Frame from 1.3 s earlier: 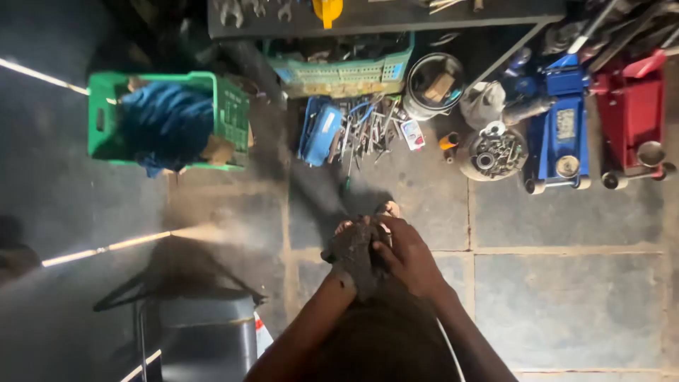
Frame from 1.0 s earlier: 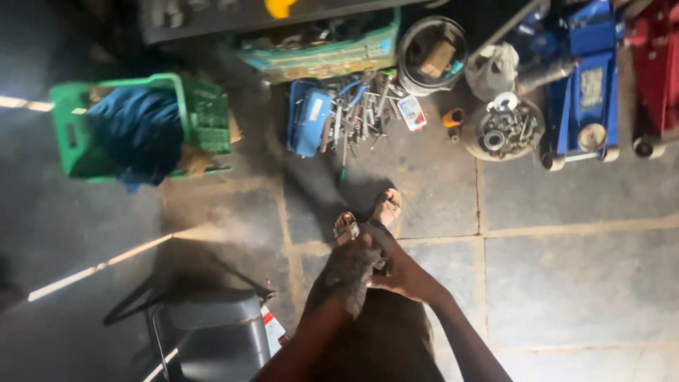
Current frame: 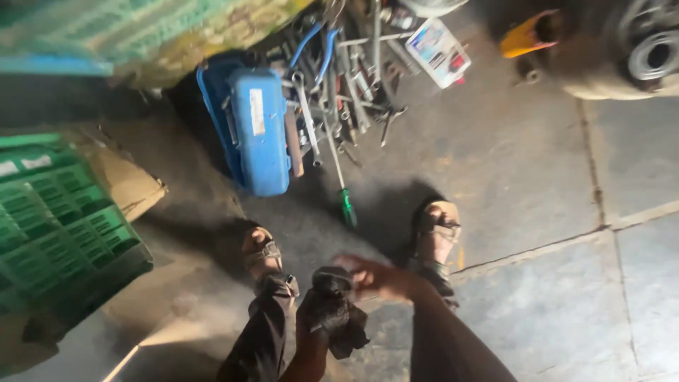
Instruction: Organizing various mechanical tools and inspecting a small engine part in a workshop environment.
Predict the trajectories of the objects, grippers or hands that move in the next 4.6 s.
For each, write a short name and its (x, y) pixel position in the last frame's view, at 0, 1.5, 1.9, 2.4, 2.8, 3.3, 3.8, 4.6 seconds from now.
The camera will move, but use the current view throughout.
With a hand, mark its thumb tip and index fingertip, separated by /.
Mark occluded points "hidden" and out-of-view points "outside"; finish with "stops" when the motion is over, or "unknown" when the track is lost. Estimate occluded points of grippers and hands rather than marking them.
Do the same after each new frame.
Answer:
dirty grey rag: (334, 315) (276, 224) (249, 162) (249, 170) (242, 164) (233, 156) (263, 167) (306, 220)
blue plastic toolbox lid: (261, 132) (261, 132) (261, 132) (282, 78) (326, 139) (362, 187) (403, 216) (414, 221)
blue plastic toolbox with sockets: (219, 111) (219, 111) (219, 111) (252, 68) (244, 106) (222, 119) (247, 114) (372, 180)
left hand: (333, 301)/(336, 290) (261, 223)/(284, 225) (245, 140)/(242, 141) (249, 150)/(236, 132) (242, 154)/(233, 139) (240, 138)/(244, 125) (266, 142)/(267, 133) (304, 222)/(309, 203)
right hand: (356, 285)/(346, 261) (323, 195)/(350, 168) (275, 141)/(312, 113) (276, 155)/(301, 105) unknown

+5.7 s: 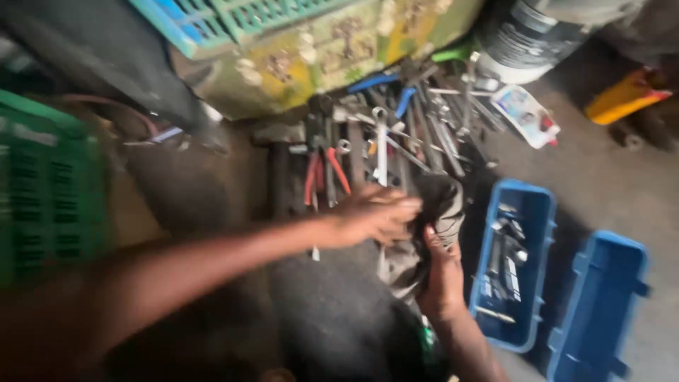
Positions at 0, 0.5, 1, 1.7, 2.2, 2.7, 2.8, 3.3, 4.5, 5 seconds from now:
dirty grey rag: (421, 236) (362, 306) (374, 258) (360, 285) (414, 271) (395, 269) (387, 275) (359, 313) (364, 274) (363, 279)
ball-peen hammer with wooden handle: (355, 159) (355, 159) (355, 159) (355, 159) (355, 159) (355, 159) (355, 159) (355, 159) (371, 151) (361, 178)
small tapered chrome socket: hidden hidden hidden hidden hidden (394, 245) (396, 241) (484, 309) (484, 309) hidden
left hand: (401, 205)/(391, 215) (290, 235)/(299, 224) (365, 281)/(353, 267) (349, 273)/(344, 279) (409, 267)/(405, 284) (402, 251)/(404, 246) (413, 250)/(407, 252) (471, 275)/(478, 251) (375, 219)/(356, 218) (374, 229)/(351, 241)
right hand: (427, 235)/(428, 215) (370, 313)/(360, 291) (378, 269)/(378, 266) (379, 302)/(383, 284) (419, 284)/(428, 280) (381, 273)/(387, 254) (373, 276)/(374, 257) (376, 291)/(369, 282) (357, 301)/(373, 275) unknown

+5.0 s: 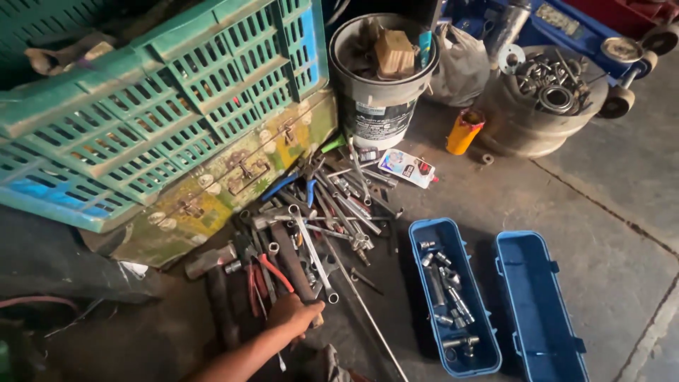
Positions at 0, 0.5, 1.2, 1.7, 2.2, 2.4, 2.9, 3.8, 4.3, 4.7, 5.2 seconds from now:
dirty grey rag: (338, 356) (345, 360) (349, 361) (385, 293) (391, 299) (388, 319) (402, 312) (382, 338) (380, 341) (372, 344) (384, 294)
ball-peen hammer with wooden handle: (292, 263) (282, 242) (272, 270) (326, 324) (364, 326) (359, 343) outside outside stops
wide chrome socket: hidden hidden hidden hidden (303, 270) (303, 270) (303, 270) (303, 270) (303, 270) (303, 270) (329, 280)
left hand: (323, 302)/(308, 323) (302, 268)/(285, 257) (250, 331)/(242, 303) (265, 359)/(279, 315) (328, 358)/(333, 326) outside/(347, 376) outside (280, 280)/(278, 268) (282, 277)/(283, 257) (296, 278)/(290, 264) (318, 271)/(333, 284)

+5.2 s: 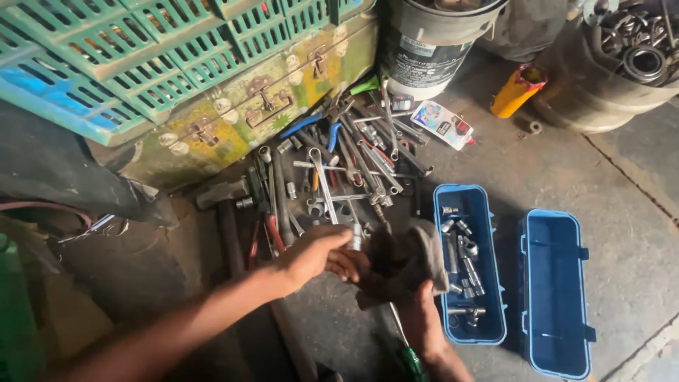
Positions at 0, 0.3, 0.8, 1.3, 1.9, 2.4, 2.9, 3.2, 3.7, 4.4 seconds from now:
dirty grey rag: (405, 263) (387, 246) (426, 247) (399, 279) (386, 291) (416, 286) (388, 308) (385, 335) (392, 368) (419, 319)
wide chrome socket: (355, 240) (363, 253) (380, 285) (381, 261) (386, 265) (350, 263) (343, 267) (369, 275) (417, 310) (398, 271)
left hand: (347, 229)/(359, 245) (362, 245)/(368, 225) (384, 287)/(389, 259) (387, 283)/(382, 250) (371, 260)/(374, 259) (344, 260)/(353, 252) (344, 232)/(353, 268) (398, 276)/(384, 274) (434, 326)/(436, 301) (372, 302)/(415, 236)
right hand: (429, 285)/(400, 263) (424, 252)/(377, 241) (458, 248)/(426, 228) (447, 266)/(416, 231) (397, 253)/(385, 251) (456, 272)/(424, 253) (396, 332)/(409, 304) (382, 358)/(381, 298) outside/(380, 346) (412, 323)/(407, 293)

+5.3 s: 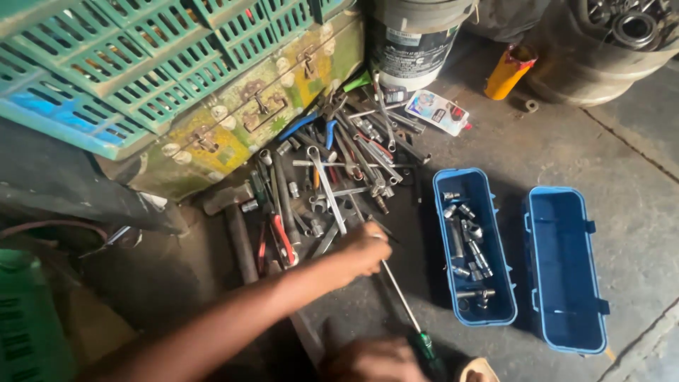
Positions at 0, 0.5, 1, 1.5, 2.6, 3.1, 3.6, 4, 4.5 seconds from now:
dirty grey rag: hidden hidden (329, 369) (320, 356) (322, 356) (328, 358) (325, 352) (326, 343) (325, 344)
wide chrome socket: (378, 239) (477, 251) stops
long chrome ring spanner: (330, 196) (330, 196) (330, 196) (330, 196) (330, 196) (330, 196) (330, 196) (330, 196) (296, 213)
left hand: (384, 248)/(388, 243) (380, 242)/(376, 236) (284, 198)/(285, 183) (250, 214)/(249, 204) (223, 212)/(223, 210) (230, 208)/(227, 200) (284, 217)/(279, 199) (284, 194)/(278, 195) (283, 228)/(302, 210)

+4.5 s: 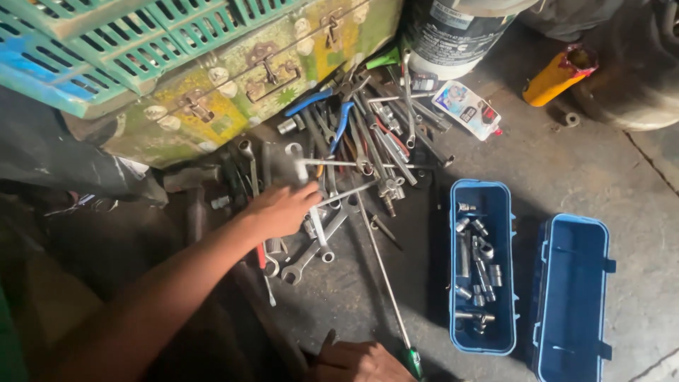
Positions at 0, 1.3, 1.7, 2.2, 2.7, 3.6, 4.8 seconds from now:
dirty grey rag: (325, 348) (344, 330) hidden hidden hidden (334, 363) (329, 348)
long chrome ring spanner: (311, 203) (280, 216) stops
left hand: (293, 213)/(316, 197) (323, 223)/(323, 215) (420, 247)/(420, 238) (429, 192)/(438, 169) (416, 210)/(440, 190) (238, 159)/(250, 143) (111, 179)/(98, 168)
right hand: outside/(318, 375) (343, 366)/(338, 358) (342, 369)/(340, 362) (351, 361)/(346, 350) (349, 360)/(341, 346) (347, 361)/(331, 347) (341, 347)/(332, 338)

